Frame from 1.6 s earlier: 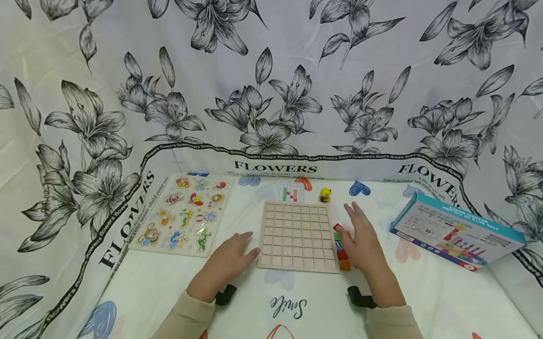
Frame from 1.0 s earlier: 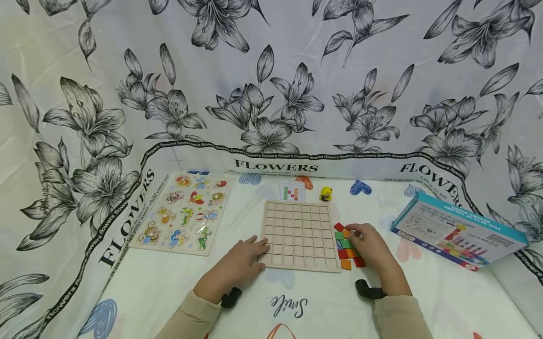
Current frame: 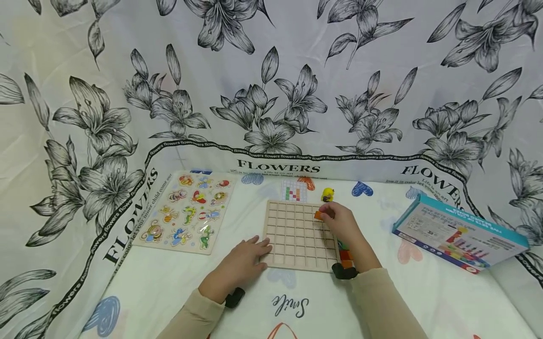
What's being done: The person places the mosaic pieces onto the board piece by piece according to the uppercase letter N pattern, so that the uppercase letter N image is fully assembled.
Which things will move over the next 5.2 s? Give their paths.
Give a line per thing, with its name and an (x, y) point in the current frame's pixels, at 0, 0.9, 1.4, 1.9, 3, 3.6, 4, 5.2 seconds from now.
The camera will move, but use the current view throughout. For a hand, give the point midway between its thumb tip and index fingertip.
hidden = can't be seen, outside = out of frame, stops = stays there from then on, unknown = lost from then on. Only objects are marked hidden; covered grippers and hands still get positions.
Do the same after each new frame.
orange square tile: (319, 216) (308, 224) stops
orange square tile: (353, 254) (353, 254) (353, 254) (353, 254) (354, 256) (351, 245) (318, 224) (309, 233)
right hand: (315, 214) (304, 223) (304, 223) (345, 223) (348, 259) (347, 247) (316, 222) (305, 231)

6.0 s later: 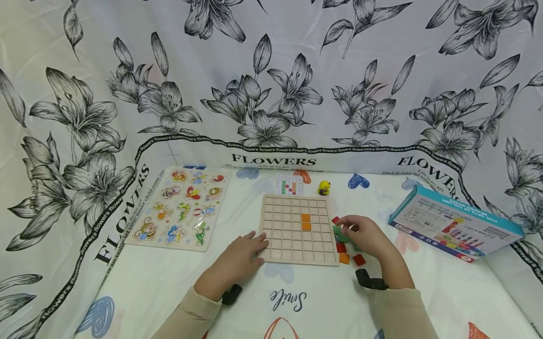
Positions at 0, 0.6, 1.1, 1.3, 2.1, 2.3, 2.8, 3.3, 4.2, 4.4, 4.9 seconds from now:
orange square tile: (344, 258) (344, 258) (344, 258) (339, 249) (307, 230) (307, 234) stops
red square tile: (336, 220) (336, 220) (336, 220) (336, 220) (336, 220) (336, 220) (336, 220) (337, 220) (338, 220) (339, 218) (309, 238)
right hand: (333, 230) (340, 262) (340, 261) (332, 252) (302, 228) (302, 232) (302, 236) (325, 211) (333, 222) (332, 221) (304, 240)

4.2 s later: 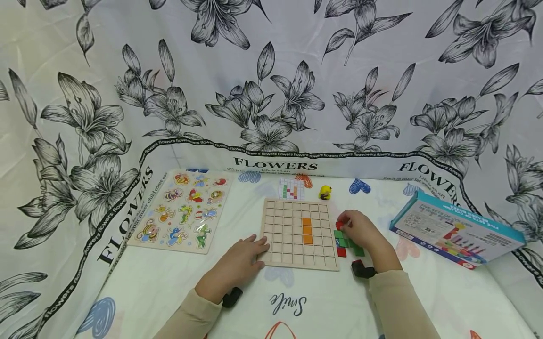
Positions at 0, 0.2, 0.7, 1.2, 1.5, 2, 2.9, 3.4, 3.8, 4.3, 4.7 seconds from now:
red square tile: (339, 225) (340, 223) (310, 242) (309, 248) stops
red square tile: (358, 263) (358, 263) hidden hidden hidden hidden (358, 263) (340, 245) (304, 232) (299, 231) (297, 238)
right hand: (334, 227) (333, 225) (305, 244) (303, 248) (304, 250) (312, 241) (351, 269) (334, 249) (299, 232) (292, 231) (291, 238)

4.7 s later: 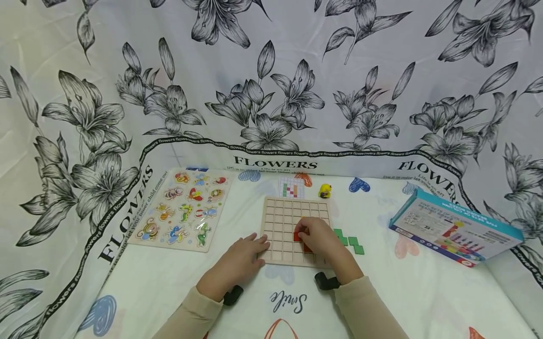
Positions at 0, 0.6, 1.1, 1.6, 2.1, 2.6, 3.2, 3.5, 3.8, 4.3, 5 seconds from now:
red square tile: (341, 251) (341, 251) (341, 251) (341, 249) (341, 248) (337, 241) (290, 224) (288, 222) (288, 227) stops
right hand: (291, 236) (291, 238) (317, 216) (337, 252) (335, 252) (330, 243) (285, 225) (283, 222) (282, 227) (283, 231) (340, 232)

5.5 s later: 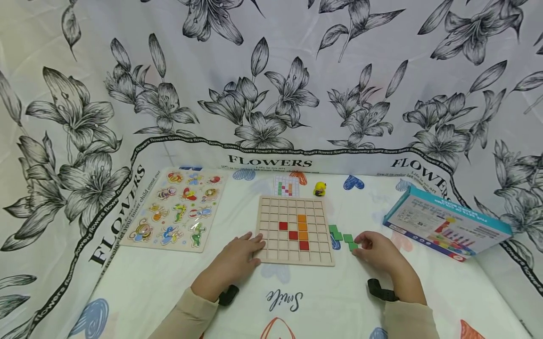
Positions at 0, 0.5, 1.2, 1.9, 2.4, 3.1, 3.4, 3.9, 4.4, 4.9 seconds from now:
green square tile: (353, 247) (353, 244) (292, 218) (274, 213) stops
green square tile: (348, 238) (348, 238) (348, 238) (348, 238) (348, 238) (348, 237) (348, 236) (347, 235) (347, 233) (292, 221)
right hand: (349, 250) (349, 248) (288, 217) (269, 213) (268, 217) (310, 206) (335, 230) (343, 237) (342, 232) (287, 220)

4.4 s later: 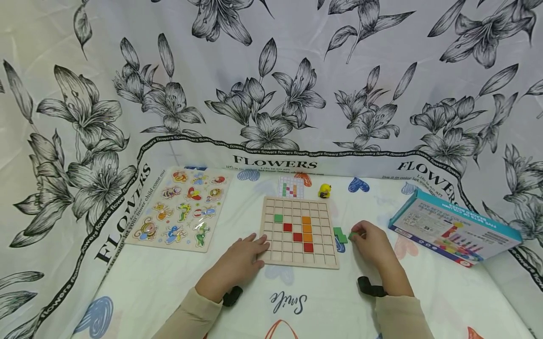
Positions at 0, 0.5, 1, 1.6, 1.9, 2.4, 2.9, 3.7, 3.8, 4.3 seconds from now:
green square tile: (352, 235) (297, 223) (278, 222) (277, 227) stops
green square tile: (338, 231) (338, 231) (338, 231) (338, 231) (338, 231) (338, 231) (338, 230) (339, 231) (339, 225) (283, 225)
right hand: (347, 235) (292, 221) (271, 219) (271, 227) (276, 224) (327, 225) (331, 232) (332, 230) (332, 225) (279, 225)

